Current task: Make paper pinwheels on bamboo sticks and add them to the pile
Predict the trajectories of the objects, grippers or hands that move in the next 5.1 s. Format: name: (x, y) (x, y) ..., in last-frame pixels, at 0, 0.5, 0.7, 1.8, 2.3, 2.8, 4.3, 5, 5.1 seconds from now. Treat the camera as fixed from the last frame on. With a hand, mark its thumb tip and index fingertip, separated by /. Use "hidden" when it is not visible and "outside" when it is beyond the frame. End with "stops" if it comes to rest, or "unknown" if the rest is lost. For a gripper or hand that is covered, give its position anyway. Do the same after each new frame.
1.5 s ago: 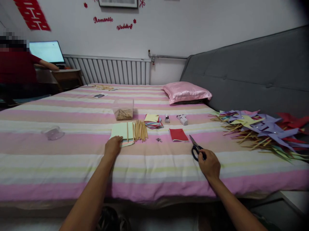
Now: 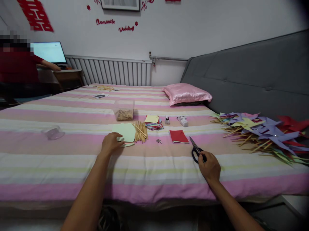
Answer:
left hand: (123, 141)/(122, 137) (134, 141)/(133, 137) (133, 141)/(133, 138) (133, 141)/(133, 139) (131, 137)/(131, 136) (127, 133)/(127, 133) (130, 141)/(129, 139) (116, 135)/(119, 135) (113, 134)/(115, 132)

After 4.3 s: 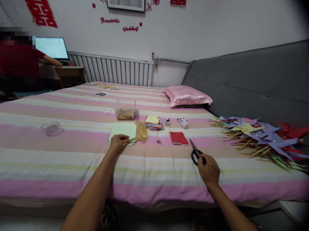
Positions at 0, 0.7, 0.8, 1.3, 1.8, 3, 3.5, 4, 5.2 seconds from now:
light green paper sheet: (123, 132) (119, 135) (119, 135) (148, 138) (155, 158) (155, 158) (156, 155) (162, 158) (157, 158)
left hand: (131, 140)/(129, 138) (117, 133)/(120, 134) (114, 132)/(116, 131) (143, 151)/(147, 148) (134, 139)/(136, 138) (143, 142)/(144, 139) (149, 168)/(159, 158) (159, 172)/(166, 168) (146, 162)/(144, 166)
right hand: (201, 158)/(200, 156) (201, 159)/(200, 156) (201, 159)/(200, 156) (202, 158)/(201, 156) (202, 158)/(201, 156) (203, 157)/(201, 155) (205, 157)/(203, 153) (179, 169)/(171, 159) (167, 152)/(170, 159)

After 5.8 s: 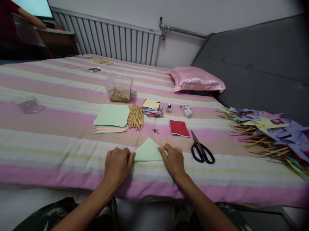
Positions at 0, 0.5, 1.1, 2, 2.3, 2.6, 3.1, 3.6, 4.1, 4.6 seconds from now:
light green paper sheet: (148, 152) (150, 151) (154, 148) (153, 147) (154, 147) (154, 149) (152, 150) (153, 158) (153, 162) (153, 162)
left hand: (133, 153)/(129, 159) (149, 146)/(144, 148) (147, 147)/(147, 146) (146, 149)/(146, 152) (148, 149)/(147, 154) (147, 149)/(147, 154) (148, 149)/(146, 152) (149, 154)/(147, 159) (151, 157)/(148, 164) (152, 157)/(148, 166)
right hand: (160, 147)/(163, 152) (160, 147)/(163, 151) (172, 145)/(172, 142) (180, 140)/(177, 147) (181, 139)/(178, 144) (182, 139)/(181, 146) (179, 140)/(178, 144) (167, 152)/(170, 152) (164, 155)/(167, 154) (164, 152)/(166, 156)

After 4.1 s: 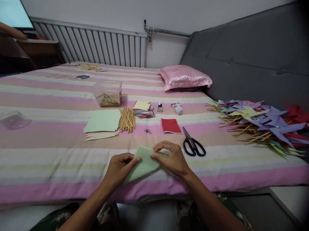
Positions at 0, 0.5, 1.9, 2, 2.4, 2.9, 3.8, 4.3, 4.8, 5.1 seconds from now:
light green paper sheet: (144, 163) (144, 163) (142, 168) (142, 168) (138, 155) (138, 155) (150, 165) (147, 160) (146, 156) (146, 154)
left hand: (141, 159)/(139, 166) (141, 159)/(139, 168) (146, 159)/(145, 166) (145, 158)/(144, 166) (133, 149)/(134, 153) (133, 149)/(134, 153) (143, 162)/(133, 172) (141, 158)/(132, 169) (140, 155)/(133, 165) (139, 153)/(134, 163)
right hand: (153, 155)/(155, 154) (153, 152)/(155, 156) (148, 156)/(151, 160) (148, 156)/(152, 159) (153, 149)/(156, 145) (158, 144)/(160, 153) (161, 140)/(160, 150) (157, 144)/(156, 151) (155, 147)/(154, 151) (154, 148)/(154, 151)

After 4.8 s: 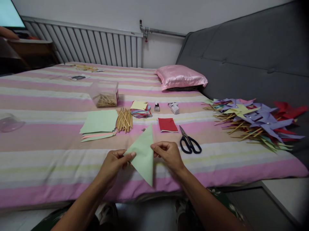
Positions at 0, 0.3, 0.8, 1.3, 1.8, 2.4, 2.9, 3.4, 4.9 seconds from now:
light green paper sheet: (143, 155) (142, 153) (140, 150) (138, 149) (136, 147) (132, 146) (131, 144) (136, 150) (141, 156)
left hand: (137, 154)/(130, 164) (136, 153)/(131, 163) (134, 150)/(130, 160) (132, 149)/(126, 159) (130, 147)/(124, 156) (126, 144)/(121, 151) (124, 143)/(119, 149) (128, 147)/(124, 154) (137, 156)/(137, 163)
right hand: (151, 146)/(151, 150) (150, 147)/(150, 150) (148, 149)/(149, 151) (145, 152)/(146, 155) (143, 155)/(145, 160) (141, 163)/(143, 158) (141, 170)/(143, 159) (146, 163)/(142, 154) (142, 166)/(138, 166)

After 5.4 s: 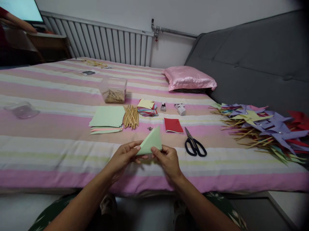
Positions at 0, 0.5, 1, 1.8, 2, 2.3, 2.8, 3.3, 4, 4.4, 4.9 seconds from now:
light green paper sheet: (151, 143) (159, 140) (157, 145) (157, 145) (157, 146) (157, 146) (157, 147) (157, 147) stops
left hand: (144, 147)/(147, 142) (146, 149)/(143, 149) (143, 152)/(139, 154) (143, 149)/(137, 148) (144, 150)/(138, 147) (142, 149)/(137, 148) (142, 149)/(137, 149) (143, 149)/(144, 143) (143, 149)/(143, 147) stops
right hand: (152, 147)/(153, 155) (158, 145)/(157, 152) (164, 143)/(165, 151) (164, 143)/(167, 150) (165, 142)/(167, 151) (165, 143)/(168, 151) (164, 143)/(167, 152) (165, 143)/(168, 151) (165, 143)/(167, 150) (165, 142)/(168, 148) (167, 142)/(175, 146)

